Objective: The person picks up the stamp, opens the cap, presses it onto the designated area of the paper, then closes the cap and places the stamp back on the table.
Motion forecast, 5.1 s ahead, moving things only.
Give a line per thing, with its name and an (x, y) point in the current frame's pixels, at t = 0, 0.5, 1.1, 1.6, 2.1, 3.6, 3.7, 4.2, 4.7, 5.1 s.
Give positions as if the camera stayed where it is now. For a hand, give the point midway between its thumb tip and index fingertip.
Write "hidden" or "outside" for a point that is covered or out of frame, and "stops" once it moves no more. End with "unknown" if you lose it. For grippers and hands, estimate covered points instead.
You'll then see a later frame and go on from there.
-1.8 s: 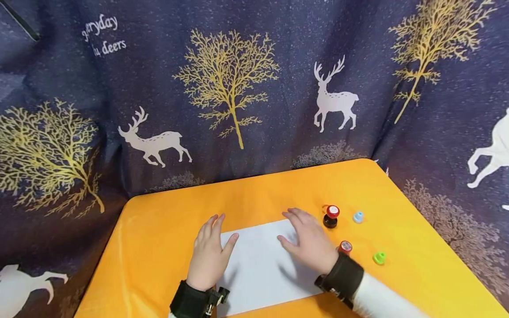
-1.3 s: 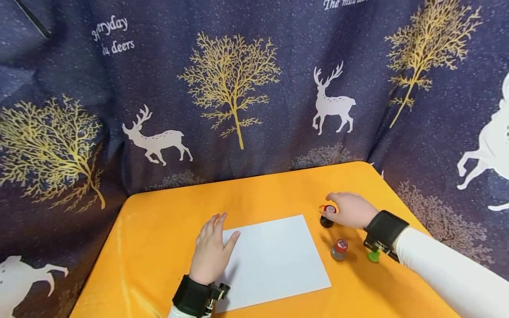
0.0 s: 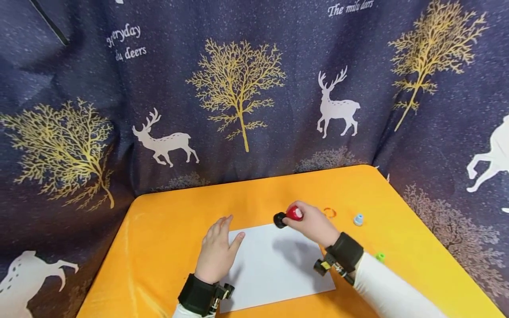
red stamp with black base: (289, 216) (269, 229) (264, 238) (262, 239) (263, 239) (261, 243) (264, 239) (265, 237) stops
round black stamp cap: hidden hidden hidden hidden hidden hidden (228, 233) (204, 250) (187, 253) (185, 252)
left hand: (236, 226) (242, 227) (249, 234) (246, 235) (248, 233) (233, 229) (234, 229) (204, 244) (184, 246) (200, 245)
right hand: (285, 219) (265, 230) (257, 241) (256, 243) (258, 243) (255, 247) (258, 243) (259, 240) stops

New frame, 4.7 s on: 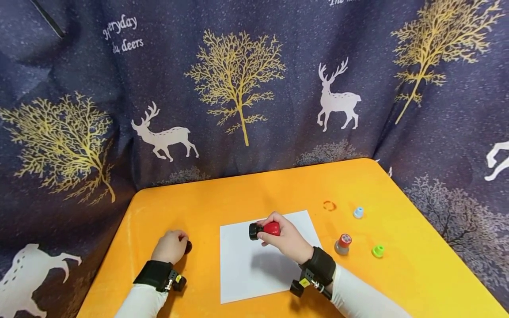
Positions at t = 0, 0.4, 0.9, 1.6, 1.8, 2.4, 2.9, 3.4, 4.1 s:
red stamp with black base: (265, 230) (266, 228) (267, 227) (253, 228) (238, 224) (224, 227) (221, 226) (231, 222) (260, 224)
left hand: (185, 240) (200, 239) (240, 279) stops
right hand: (260, 233) (260, 232) (260, 229) (248, 229) (235, 226) (221, 228) (218, 225) (228, 219) (259, 217)

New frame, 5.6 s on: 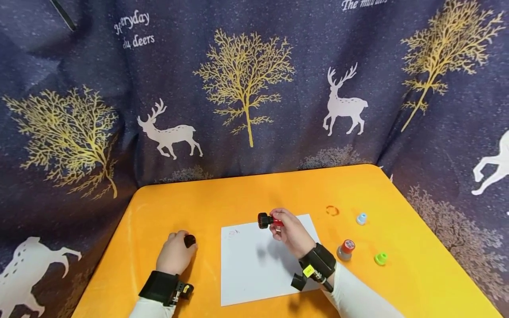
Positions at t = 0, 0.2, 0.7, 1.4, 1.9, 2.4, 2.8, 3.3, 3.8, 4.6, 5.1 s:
red stamp with black base: (271, 221) (270, 220) (271, 221) (270, 223) (272, 222) (270, 225) (268, 234) (244, 237) (190, 238) (186, 241) (184, 243)
round black stamp cap: (189, 240) (209, 235) (247, 228) (254, 227) (256, 227) (255, 231) hidden hidden hidden hidden hidden
left hand: (191, 240) (210, 234) (248, 224) (257, 225) (260, 229) (262, 231) (270, 237) (247, 237) (190, 235) (206, 226) (232, 219)
right hand: (271, 215) (270, 215) (271, 216) (266, 223) (266, 222) (263, 226) (259, 228) (262, 223) (278, 210) stops

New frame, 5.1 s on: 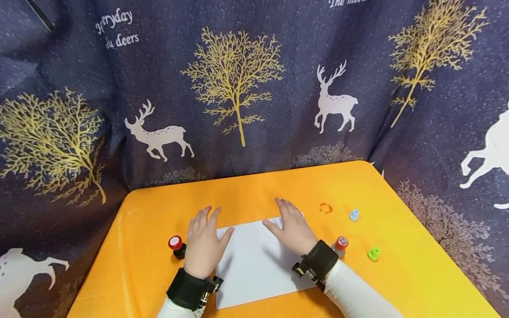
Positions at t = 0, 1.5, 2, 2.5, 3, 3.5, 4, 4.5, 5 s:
red stamp with gray base: (340, 246) (336, 246) (293, 233) (268, 226) (256, 244) (256, 240) (267, 228) (269, 228) (272, 226)
round gray stamp cap: hidden hidden hidden hidden hidden (232, 236) (220, 238) (208, 244) (206, 244)
left hand: (224, 221) (234, 226) (232, 226) (244, 227) (245, 238) (230, 228) (221, 245) (209, 243) (216, 239)
right hand: (269, 210) (332, 250) (288, 231) (263, 226) (247, 244) (246, 239) (258, 225) stops

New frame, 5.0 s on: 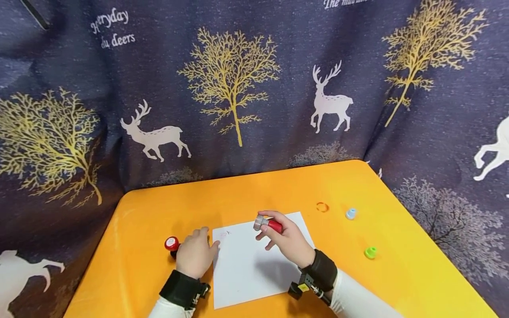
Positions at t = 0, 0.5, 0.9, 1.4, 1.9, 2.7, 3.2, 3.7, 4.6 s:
red stamp with gray base: (269, 224) (270, 222) (267, 224) (250, 224) (240, 229) (251, 221) (265, 223) (262, 227) (260, 232)
round gray stamp cap: (204, 244) (201, 244) (201, 244) (201, 244) (201, 244) (201, 244) (201, 244) (201, 244) (216, 238)
left hand: (213, 238) (254, 273) (253, 278) (253, 280) (252, 278) (252, 276) (251, 269) (229, 247) (216, 234)
right hand: (258, 223) (260, 220) (260, 224) (245, 226) (238, 225) (246, 219) (259, 220) (259, 223) (255, 230)

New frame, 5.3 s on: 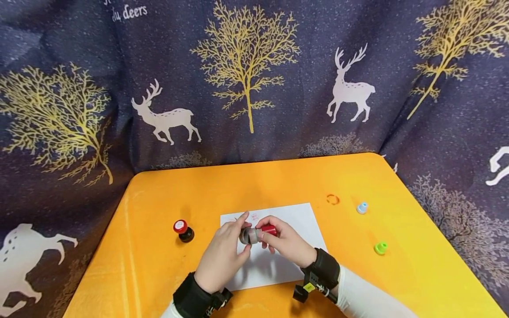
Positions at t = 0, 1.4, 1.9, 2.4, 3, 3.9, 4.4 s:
red stamp with gray base: (262, 233) (263, 238) (261, 238) (221, 232) (206, 226) stops
round gray stamp cap: (245, 236) (251, 247) hidden hidden hidden hidden hidden
left hand: (248, 231) (261, 245) (258, 241) (223, 229) (212, 220) (243, 213) (244, 216)
right hand: (256, 234) (253, 232) (255, 228) (293, 194) (301, 190) (314, 208) (377, 246)

